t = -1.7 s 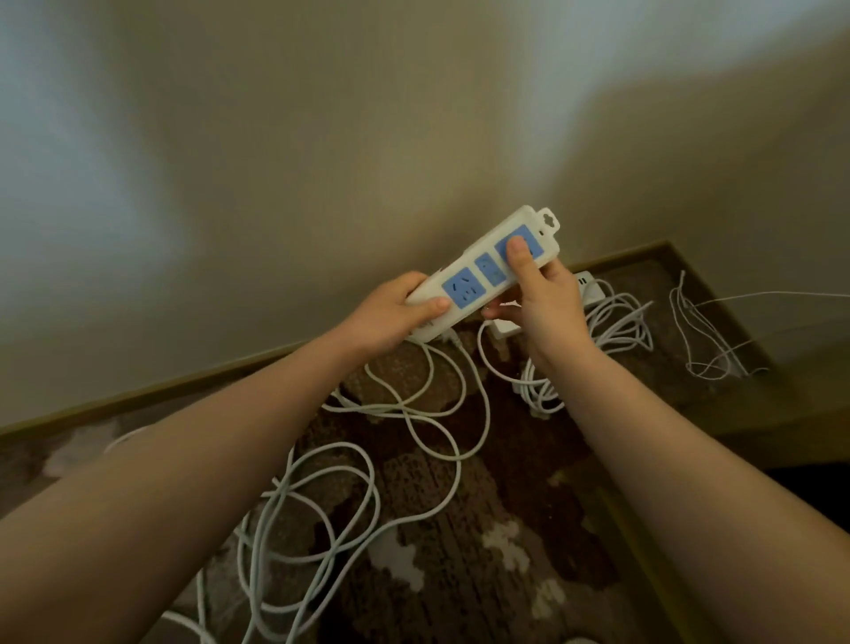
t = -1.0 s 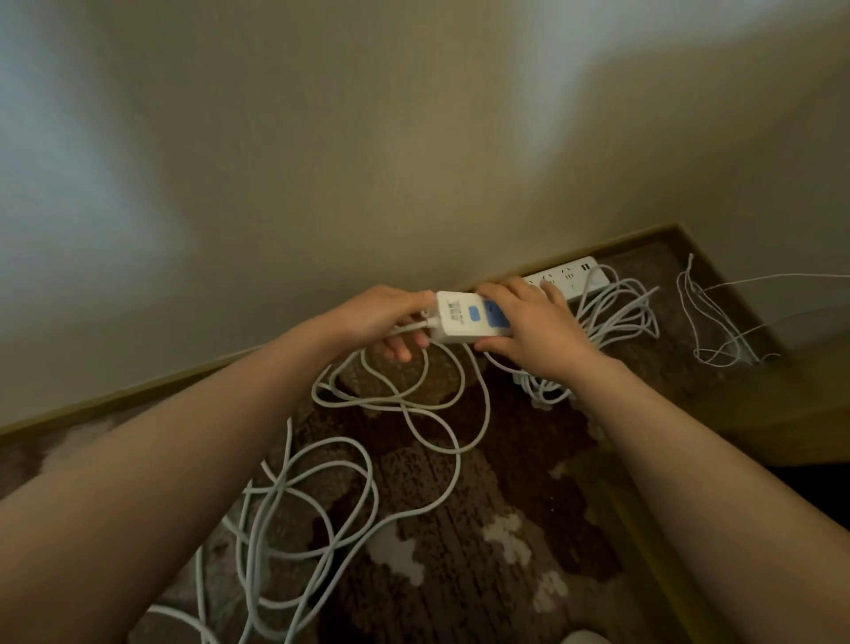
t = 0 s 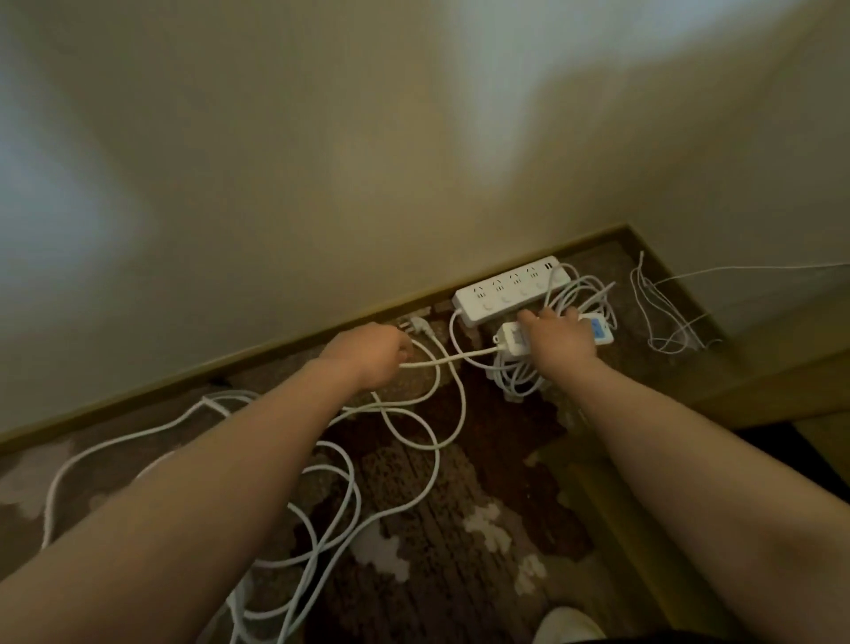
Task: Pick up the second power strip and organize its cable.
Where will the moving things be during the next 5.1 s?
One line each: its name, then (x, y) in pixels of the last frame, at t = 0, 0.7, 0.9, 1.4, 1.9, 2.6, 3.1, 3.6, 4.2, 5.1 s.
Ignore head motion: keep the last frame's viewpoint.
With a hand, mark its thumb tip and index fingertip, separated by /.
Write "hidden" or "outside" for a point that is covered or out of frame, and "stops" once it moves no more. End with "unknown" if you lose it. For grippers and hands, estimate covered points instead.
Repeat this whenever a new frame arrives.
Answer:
white power strip with blue sockets and cord: (555, 335) (563, 358) (573, 365) (591, 358) (573, 346) (576, 353) (586, 363) (600, 378) (613, 378) (619, 374)
left hand: (405, 348)/(409, 355) (431, 397)/(437, 399) (440, 399)/(448, 401) (448, 383)/(448, 393) (427, 344)/(426, 341) (432, 370)/(440, 367) (311, 333)/(299, 356) (340, 262)/(348, 291) (394, 296)/(406, 331) (445, 345)/(462, 371)
right hand: (541, 347)/(529, 319) (535, 367)/(535, 345) (531, 372)/(543, 357) (551, 379)/(568, 356) (534, 366)/(550, 346) (453, 342)/(440, 353) (481, 314)/(474, 337) (432, 273)/(434, 303) (486, 268)/(472, 276) (520, 248)/(485, 259)

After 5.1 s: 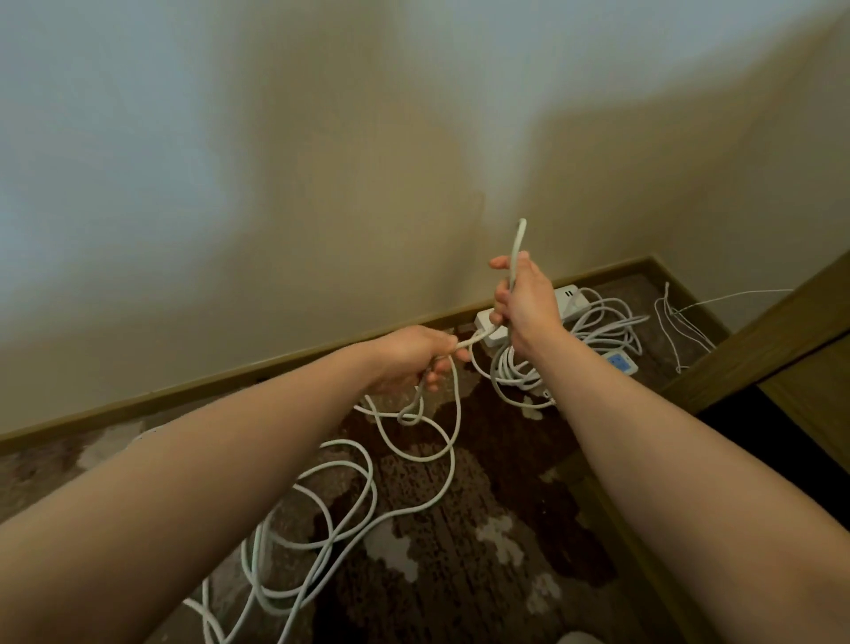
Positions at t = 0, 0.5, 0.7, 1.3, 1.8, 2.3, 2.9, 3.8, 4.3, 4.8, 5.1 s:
white power strip with blue sockets and cord: (615, 367) (568, 387) (562, 389) (603, 367) (605, 371) (577, 385) (571, 387) stops
left hand: (453, 338)/(467, 361) (358, 339)/(358, 357) (357, 320)/(360, 341) (421, 260)/(420, 286) (454, 284)/(439, 283) (359, 311)/(363, 324) (448, 259)/(445, 279) (460, 281)/(458, 303) (456, 276)/(447, 292) (454, 291)/(438, 300) (437, 280)/(433, 262)
right hand: (521, 256)/(490, 266) (533, 252)/(530, 241) (513, 256)/(498, 264) (457, 291)/(446, 310) (495, 289)/(488, 310) (552, 270)/(539, 292) (489, 296)/(484, 317) (487, 295)/(466, 308) (478, 330)/(471, 326) (473, 323)/(467, 332) (485, 312)/(480, 327)

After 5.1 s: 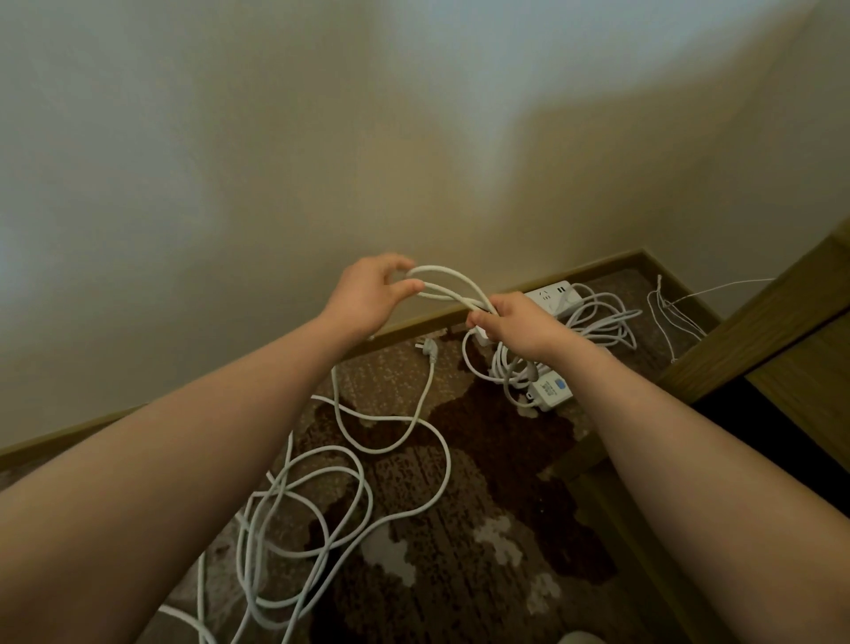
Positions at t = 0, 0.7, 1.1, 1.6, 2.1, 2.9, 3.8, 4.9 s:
left hand: (423, 281)/(419, 263) (421, 277)/(409, 289) (426, 269)/(431, 282) (430, 278)/(436, 285) (389, 203)/(403, 220) (466, 299)/(475, 317) (468, 318)/(492, 322) (379, 331)/(378, 348)
right hand: (473, 312)/(470, 327) (487, 314)/(504, 329) (468, 323)/(490, 330) (498, 290)/(509, 312) (497, 270)/(509, 300) (499, 262)/(478, 289) (527, 255)/(515, 272) (536, 259)/(529, 269)

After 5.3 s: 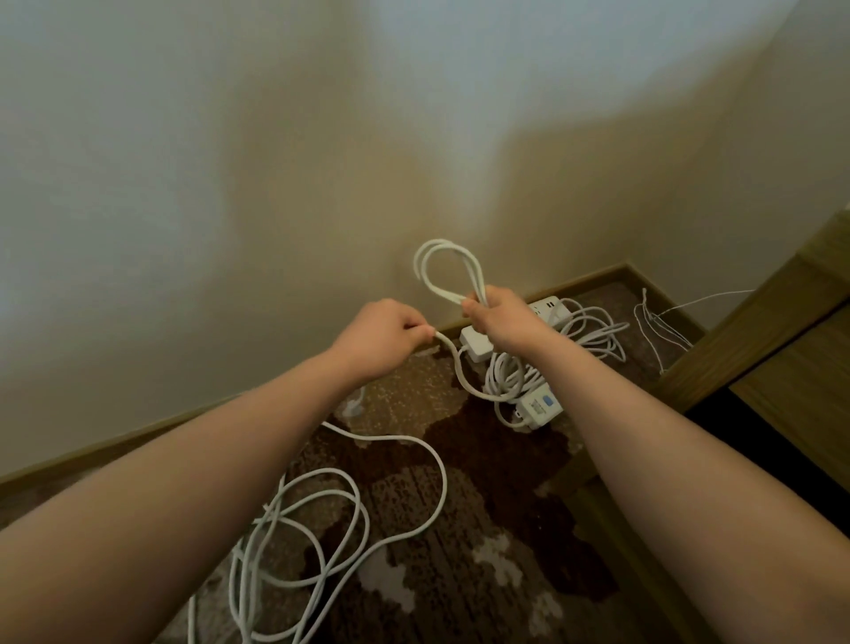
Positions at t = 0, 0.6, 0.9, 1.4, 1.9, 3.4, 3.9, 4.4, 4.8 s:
white power strip with blue sockets and cord: (546, 401) (551, 401) (556, 397) (550, 401) (547, 399) (557, 350) (570, 358) (566, 363) (575, 377)
left hand: (433, 330)/(431, 347) (460, 339)/(450, 355) (402, 331)/(394, 352) (379, 289)/(385, 310) (390, 319)/(405, 335) (468, 278)/(466, 286) (504, 297)/(503, 308) (505, 320)/(502, 324) (520, 317)/(518, 316)
right hand: (464, 298)/(464, 313) (461, 311)/(460, 331) (491, 300)/(489, 318) (460, 314)/(470, 332) (491, 285)/(489, 314) (467, 341)/(469, 352) (487, 333)/(482, 329) (530, 397)/(537, 389) (528, 418)/(553, 399)

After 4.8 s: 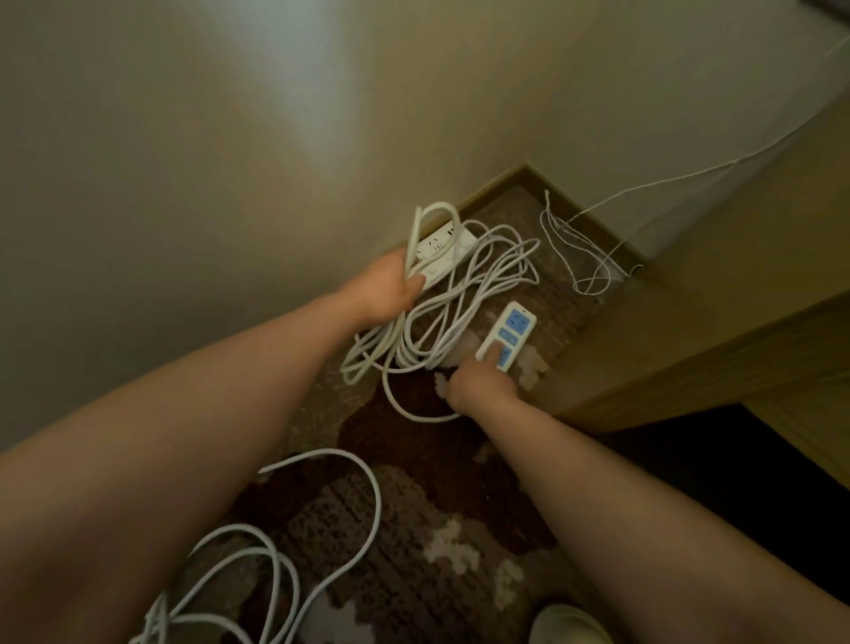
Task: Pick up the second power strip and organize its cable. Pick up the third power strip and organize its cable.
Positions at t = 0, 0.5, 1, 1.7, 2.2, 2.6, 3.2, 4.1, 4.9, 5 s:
white power strip with blue sockets and cord: (503, 347) (510, 351) (524, 358) (524, 355) (526, 353) (528, 349) (507, 370) stops
left hand: (422, 273)/(420, 271) (512, 290)/(505, 291) (490, 294)/(482, 289) (475, 339)/(482, 282) (462, 361)/(479, 309) (458, 363)/(475, 320) (74, 509)/(108, 482) outside outside outside
right hand: (453, 382)/(474, 349) (469, 396)/(486, 357) (469, 386)/(500, 355) (479, 376)/(497, 361) (480, 370)/(506, 349) (480, 350)/(492, 337) (117, 414)/(108, 429) outside outside outside

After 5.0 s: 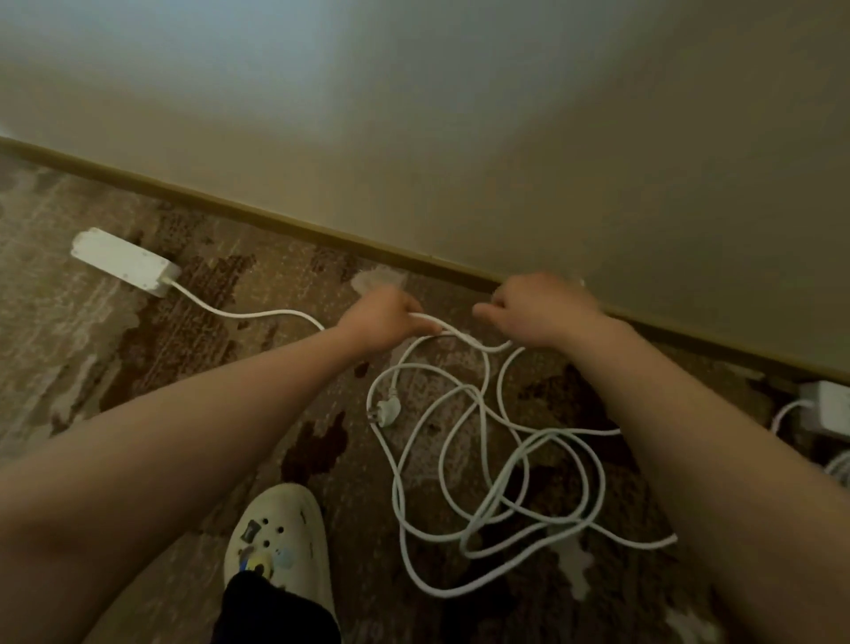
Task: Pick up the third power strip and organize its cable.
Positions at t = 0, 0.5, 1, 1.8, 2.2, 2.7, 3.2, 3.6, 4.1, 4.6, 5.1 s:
white power strip with light blue sockets and cord: (125, 262) (105, 248) (105, 248) (100, 247) (261, 277) (432, 301) (592, 261) (724, 305) outside outside outside
left hand: (447, 324)/(425, 336) (250, 259)/(247, 251) (196, 267)/(184, 275) (151, 278)/(154, 251) (307, 281)/(291, 254) (493, 304)/(485, 270) (670, 297)/(682, 240) (692, 345)/(722, 294) outside outside outside
right hand: (469, 302)/(499, 321) (405, 314)/(407, 289) (313, 322)/(310, 325) (309, 333)/(312, 315) (448, 323)/(438, 323) (550, 326)/(552, 301) (688, 297)/(687, 243) (844, 343)/outside outside outside outside

